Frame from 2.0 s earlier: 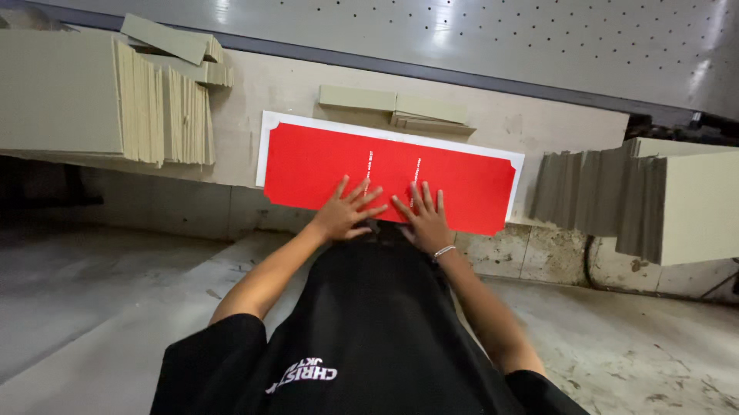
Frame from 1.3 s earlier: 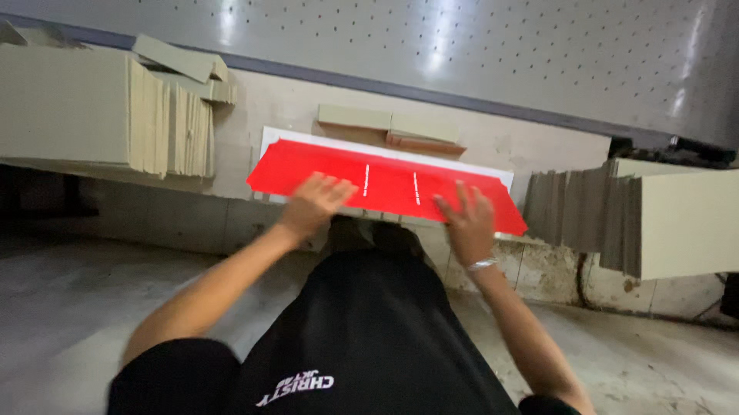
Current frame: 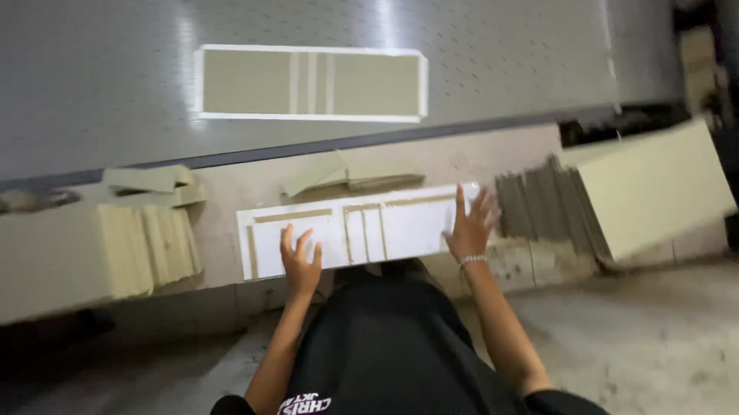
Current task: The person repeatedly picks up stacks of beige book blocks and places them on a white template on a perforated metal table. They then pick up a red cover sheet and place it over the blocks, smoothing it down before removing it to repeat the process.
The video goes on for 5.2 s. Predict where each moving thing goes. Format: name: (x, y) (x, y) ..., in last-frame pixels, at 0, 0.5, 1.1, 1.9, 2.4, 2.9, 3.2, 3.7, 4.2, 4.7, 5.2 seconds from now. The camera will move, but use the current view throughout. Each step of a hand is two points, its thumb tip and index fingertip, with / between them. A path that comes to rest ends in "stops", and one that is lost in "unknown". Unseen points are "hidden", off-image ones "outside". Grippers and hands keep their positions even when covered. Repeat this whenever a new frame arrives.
large beige board panel: (656, 190) (656, 190) (664, 198) (432, 236) (431, 229) (435, 231) (433, 231) (428, 233) stops
large beige board panel: (48, 263) (48, 263) (48, 263) (48, 263) (48, 263) (44, 265) (23, 279) (269, 253) (300, 248) (299, 251) (296, 253)
left hand: (320, 248)/(312, 235) (323, 234)/(322, 224) (319, 240)/(320, 231) (284, 263)/(286, 256) (202, 282)/(178, 272) (60, 319)/(32, 277) (17, 338)/(12, 295) (277, 278)/(296, 266) (314, 280)/(332, 266) (313, 287)/(328, 268) (344, 256)/(343, 235)
right hand: (440, 240)/(461, 194) (676, 273)/(676, 230) (693, 245)/(664, 220) (421, 272)/(405, 262) (424, 269)/(404, 258) (432, 276)/(410, 255) (431, 277)/(411, 256) (415, 282)/(403, 257) (411, 279)/(402, 256) (408, 272)/(406, 255) (393, 245)/(393, 220)

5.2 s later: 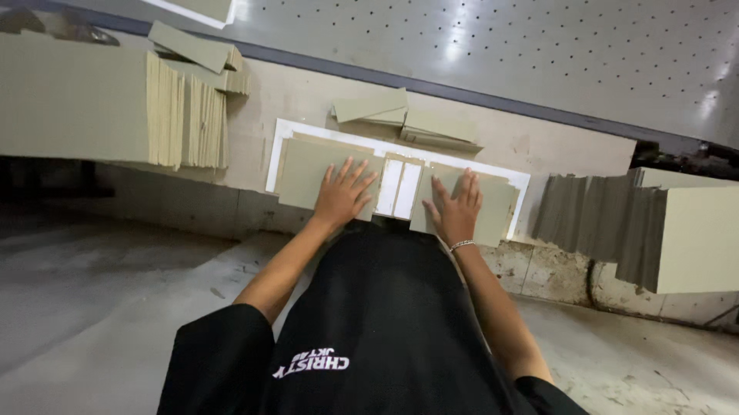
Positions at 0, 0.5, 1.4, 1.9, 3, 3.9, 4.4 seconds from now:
narrow beige spine strip: (369, 105) (380, 99) (372, 151) (375, 175) (387, 186) stops
narrow beige spine strip: (441, 124) (432, 118) (434, 130) (436, 131) (413, 193) (408, 192) (405, 191)
left hand: (374, 198)/(380, 177) (367, 118)/(370, 95) (370, 175)/(360, 157) (375, 197)/(365, 181) (392, 212)/(393, 186) (393, 199)/(396, 180) (394, 200)/(399, 175)
right hand: (425, 204)/(435, 179) (434, 141)/(437, 112) (426, 163)/(434, 149) (435, 152)/(436, 148) (411, 202)/(428, 186) (401, 199)/(411, 188) (398, 199)/(407, 169)

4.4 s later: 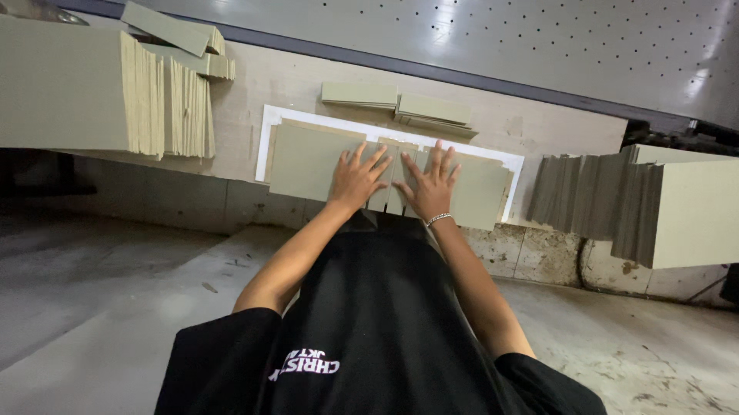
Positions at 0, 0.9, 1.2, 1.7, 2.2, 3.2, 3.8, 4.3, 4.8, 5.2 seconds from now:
red cover sheet with white back: hidden hidden outside outside outside (513, 33) (408, 139) (398, 182) stops
left hand: (390, 189)/(395, 163) (367, 174)/(370, 163) (364, 175)/(367, 164) (366, 164)/(354, 152) unknown
right hand: (394, 188)/(402, 157) (481, 115)/(501, 95) (512, 13)/outside outside outside (725, 33)/outside (554, 156)/(558, 155) (509, 195)/(511, 185) (510, 195)/(515, 180) (508, 194)/(513, 179)

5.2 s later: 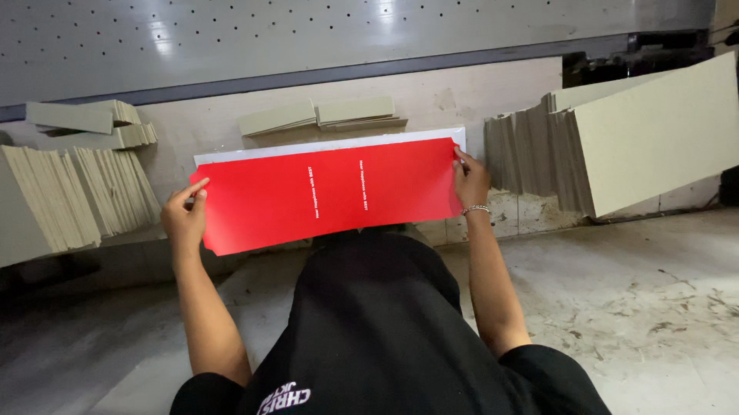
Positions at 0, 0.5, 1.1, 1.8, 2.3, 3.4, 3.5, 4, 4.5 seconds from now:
left hand: (206, 197)/(208, 182) (213, 198)/(213, 181) (210, 195)/(210, 177) (212, 195)/(211, 175) (218, 188)/(209, 168) (267, 187)/(236, 163) (250, 189)/(216, 168) (247, 189)/(213, 167) (323, 239)/(331, 212)
right hand: (452, 166)/(452, 149) (451, 164)/(449, 148) (450, 165)/(449, 149) (449, 165)/(449, 150) (409, 161)/(412, 153) (408, 160)/(423, 131) (399, 162)/(413, 134) (368, 168)/(372, 139) (362, 227)/(334, 204)

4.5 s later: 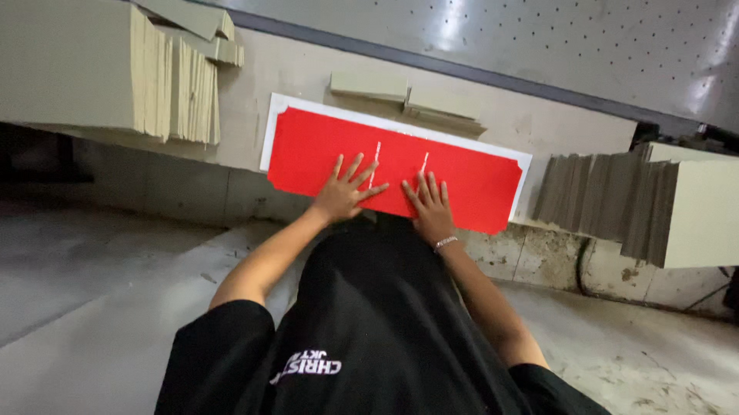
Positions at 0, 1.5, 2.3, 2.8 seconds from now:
red cover sheet with white back: (395, 171) outside stops
left hand: (372, 216)/(395, 191) outside (349, 186)/(343, 186) (349, 171)/(346, 169)
right hand: (412, 217)/(400, 186) outside (574, 234)/(576, 220) outside/(736, 244)

